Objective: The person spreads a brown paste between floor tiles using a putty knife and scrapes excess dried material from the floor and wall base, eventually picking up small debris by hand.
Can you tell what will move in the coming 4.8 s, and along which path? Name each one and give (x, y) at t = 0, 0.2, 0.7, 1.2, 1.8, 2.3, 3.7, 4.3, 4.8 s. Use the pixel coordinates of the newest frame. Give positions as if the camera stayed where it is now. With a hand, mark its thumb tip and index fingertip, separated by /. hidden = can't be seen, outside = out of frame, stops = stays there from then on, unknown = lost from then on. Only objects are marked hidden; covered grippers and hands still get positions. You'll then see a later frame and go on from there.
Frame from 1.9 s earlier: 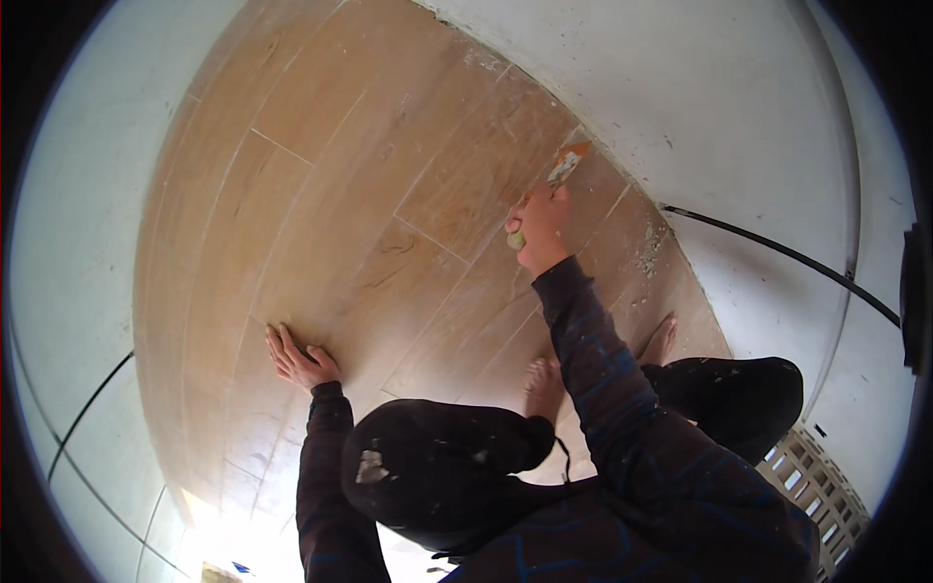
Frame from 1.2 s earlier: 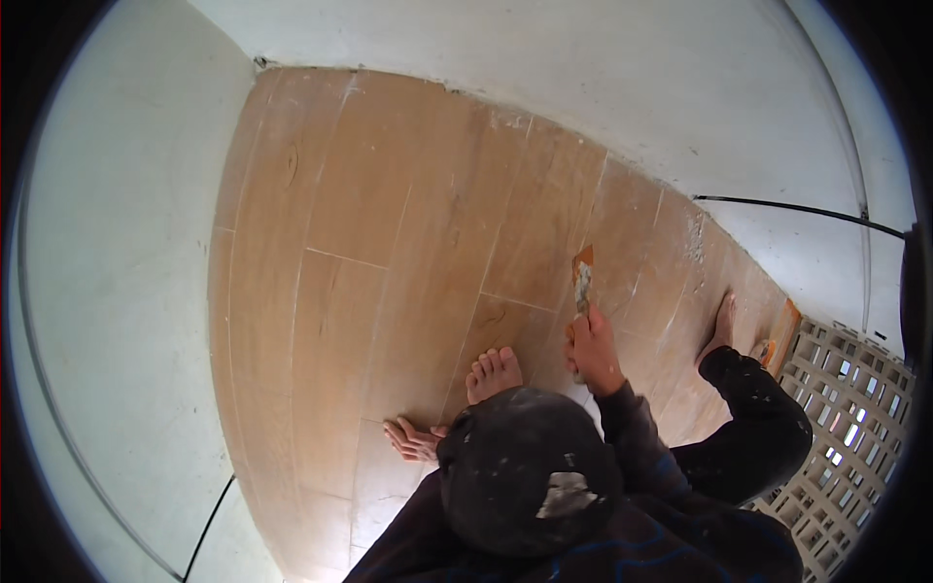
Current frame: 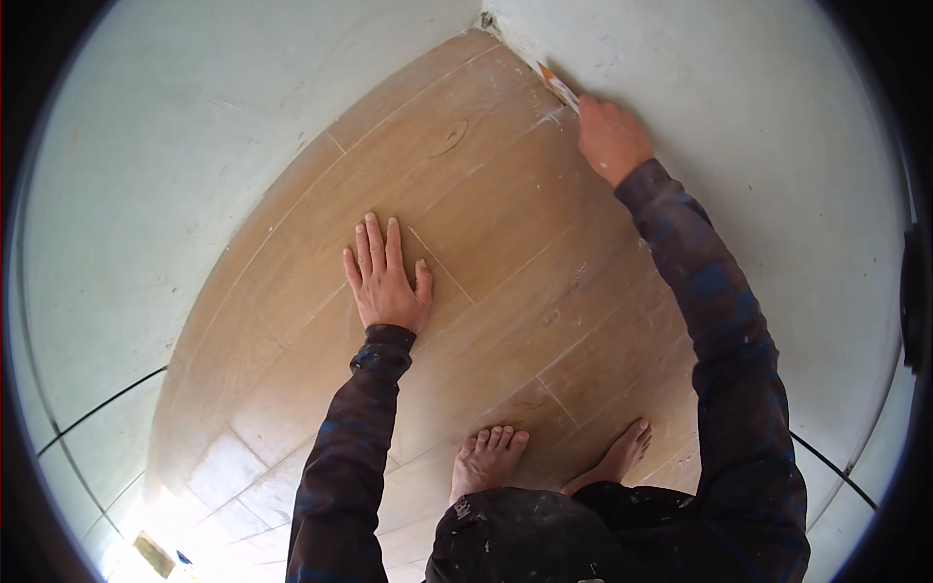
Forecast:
orange-stained putty knife: (573, 101) (588, 104) (546, 55) (556, 62) (586, 85) (594, 100) (740, 487) (728, 500) (724, 525)
right hand: (592, 121)/(593, 116) (603, 117)/(605, 114) (559, 65)/(563, 63) (566, 69)/(568, 65) (597, 96)/(599, 92) (609, 114)/(613, 112) (741, 498)/(734, 501) (730, 509)/(720, 515) (725, 534)/(718, 529)

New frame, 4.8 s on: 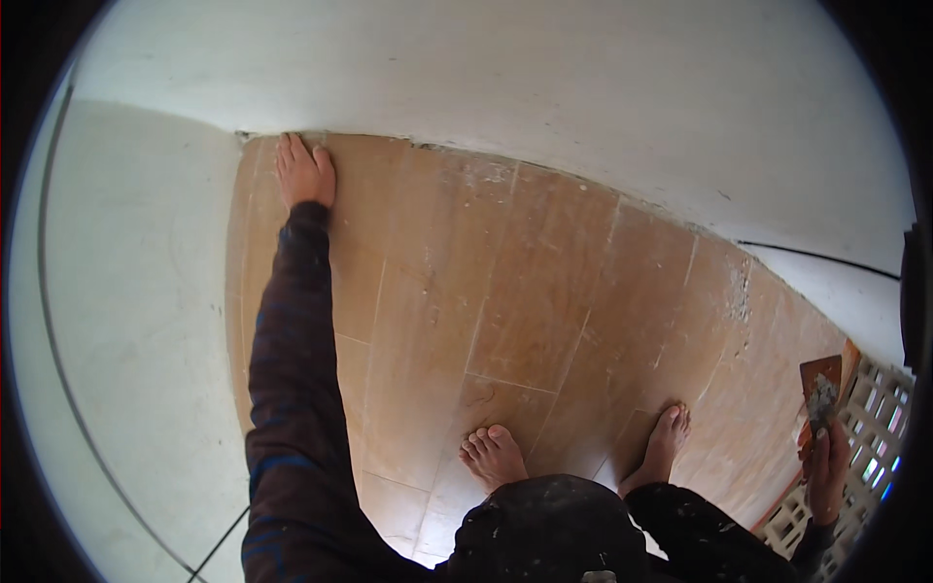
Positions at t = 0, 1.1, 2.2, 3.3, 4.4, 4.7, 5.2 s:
orange-stained putty knife: (819, 417) (816, 430) (813, 470) (645, 270) (717, 393) (761, 339) (753, 323)
left hand: (318, 149)/(292, 133) (309, 152)/(293, 130) (583, 271)/(581, 214) (525, 252)/(503, 207) (654, 283)/(651, 226) (645, 286)/(643, 232) (596, 282)/(584, 232)
right hand: (824, 430)/(814, 425) (821, 443)/(821, 428) (812, 480)/(798, 485) (648, 306)/(645, 266) (712, 413)/(726, 385) (757, 358)/(760, 336) (749, 338)/(747, 332)

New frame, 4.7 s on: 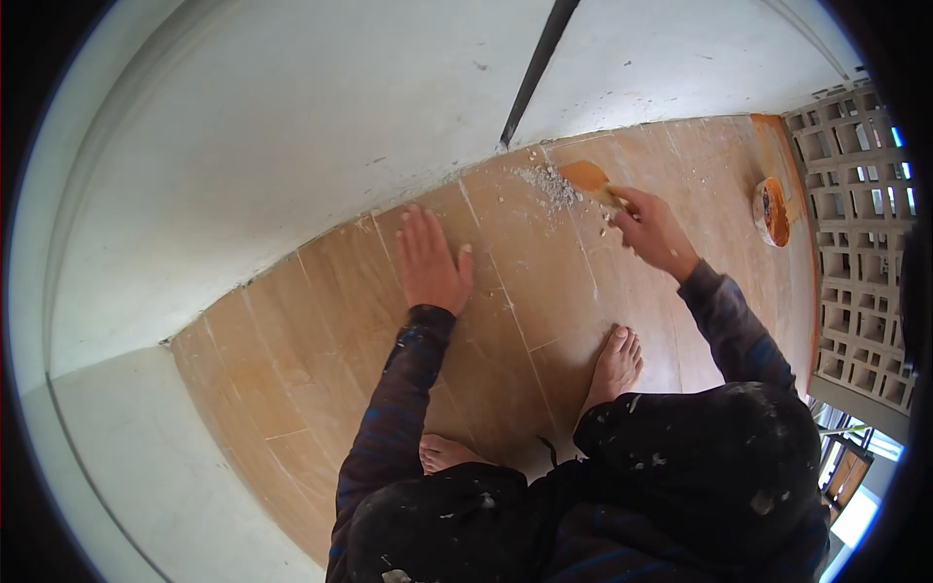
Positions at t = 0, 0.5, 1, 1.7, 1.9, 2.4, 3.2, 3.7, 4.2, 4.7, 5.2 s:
orange-stained putty knife: (609, 197) (595, 189) (655, 214) (671, 246) (670, 246) (674, 241) (695, 274) (680, 251) (670, 250) (689, 322) (646, 245)
pile of white-grey plaster crumbs: (553, 187) (562, 198) (567, 215) (567, 215) (572, 215) (585, 219) (558, 234) (540, 244) (543, 237) (572, 220) (572, 220)
left hand: (464, 248)/(426, 212) (424, 277)/(384, 251) (527, 254)/(502, 207) (509, 227)/(484, 181) (557, 237)/(546, 186) (584, 214)/(596, 172) (578, 294)/(605, 273) (625, 287)/(637, 241) (572, 279)/(562, 229) (614, 218)/(609, 171) (589, 325)/(616, 289)
right hand: (617, 216)/(610, 193) (597, 205)/(593, 202) (660, 236)/(651, 212) (667, 258)/(678, 244) (666, 257)/(680, 241) (675, 249)/(680, 233) (696, 283)/(702, 266) (675, 263)/(686, 239) (669, 283)/(672, 241) (691, 355)/(697, 316) (646, 277)/(649, 233)

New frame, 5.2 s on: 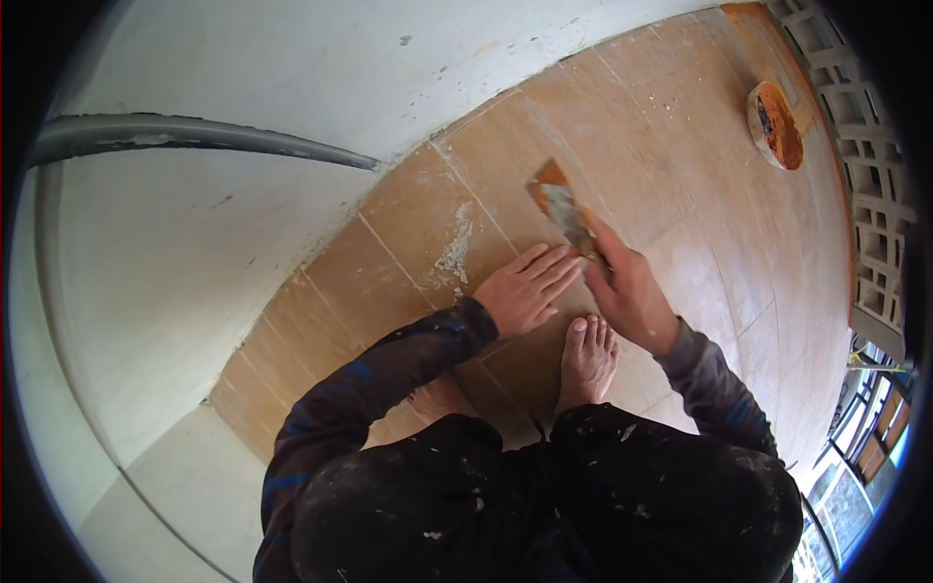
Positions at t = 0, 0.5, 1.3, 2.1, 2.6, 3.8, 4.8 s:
orange-stained putty knife: (579, 233) (470, 173) (593, 340) (634, 248) stops
pile of white-grey plaster crumbs: (455, 251) (455, 251) (455, 251) (455, 251) (455, 251) (455, 260) (386, 348)
left hand: (555, 315)/(578, 270) (503, 339)/(481, 287) (512, 214)/(490, 164) (570, 383)/(595, 354) (535, 372)/(560, 336) (411, 333)/(383, 298) (380, 321)/(384, 329)
right hand: (594, 267)/(590, 210) (490, 210)/(479, 157) (613, 383)/(605, 336) (631, 263)/(645, 223) (632, 259)/(651, 219) (471, 316)/(454, 287) (455, 314)/(452, 254)

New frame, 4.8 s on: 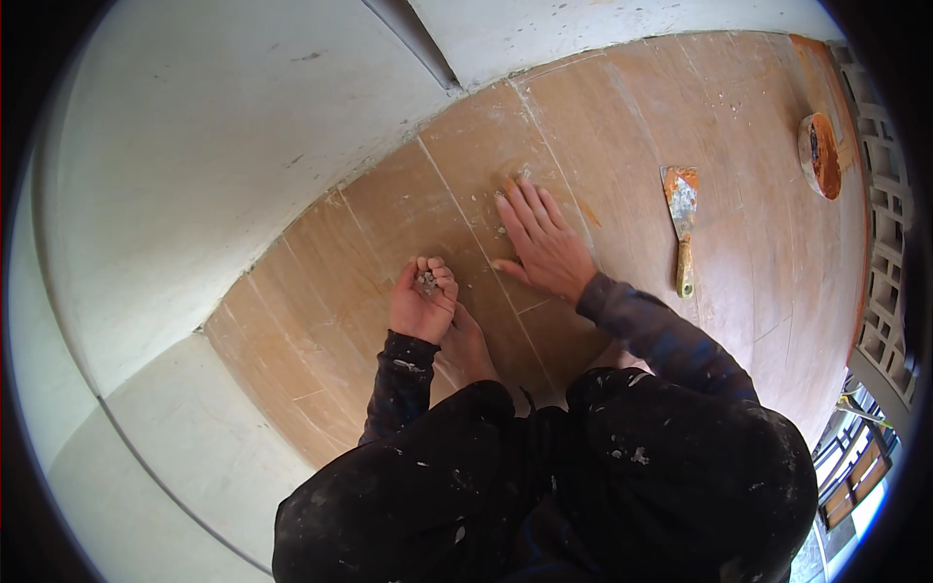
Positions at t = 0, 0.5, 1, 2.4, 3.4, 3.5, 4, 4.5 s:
pile of white-grey plaster crumbs: (427, 281) (431, 280) hidden hidden (446, 282) (445, 282) (417, 296) (410, 300)
left hand: (412, 258)/(417, 266) (412, 259)/(428, 260) (463, 248)/(485, 252) (480, 243)/(499, 250) (440, 252)/(445, 263) (440, 251)/(444, 263) (407, 265)/(412, 275) (401, 271)/(405, 278)
right hand: (496, 262)/(505, 199) (543, 277)/(535, 259) (481, 317)/(456, 304) (491, 302)/(481, 295) (489, 142)/(488, 103) (489, 139)/(486, 105) (459, 218)/(445, 176) (512, 296)/(479, 278)

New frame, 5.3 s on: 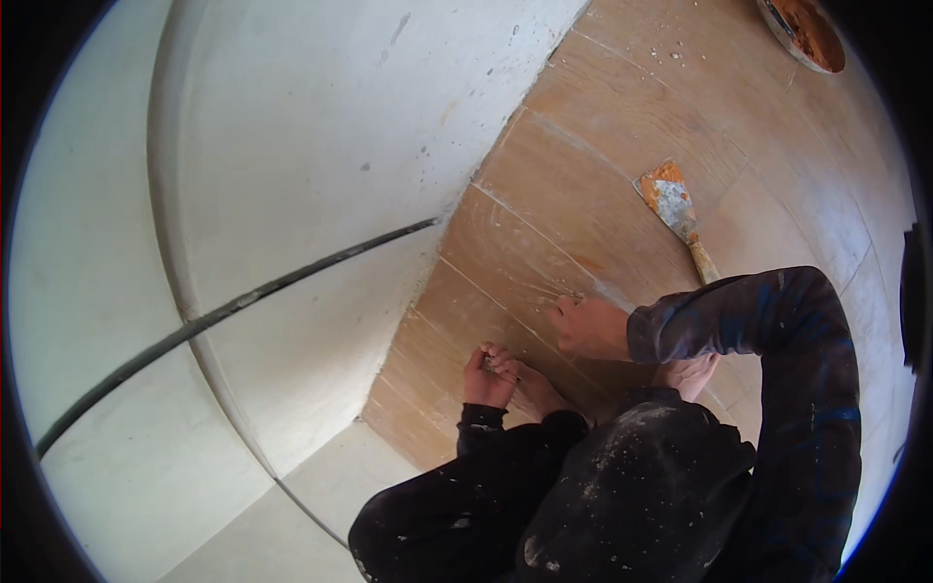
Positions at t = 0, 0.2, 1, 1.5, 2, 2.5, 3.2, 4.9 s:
pile of white-grey plaster crumbs: (490, 364) (505, 349) (501, 323) (488, 339) (492, 342) (487, 342) (480, 344) (477, 354)
left hand: (481, 345)/(483, 349) (494, 330)/(501, 334) (485, 302)/(489, 307) (469, 320)/(473, 325) (476, 321)/(478, 326) (530, 307)/(540, 304) (464, 322)/(467, 327) (461, 334)/(463, 341)
right hand: (578, 341)/(578, 332) (581, 330)/(581, 325) (539, 313)/(532, 258) (572, 323)/(559, 304) (577, 329)/(580, 320) (521, 355)/(511, 344) (534, 330)/(519, 279) (560, 344)/(560, 331)

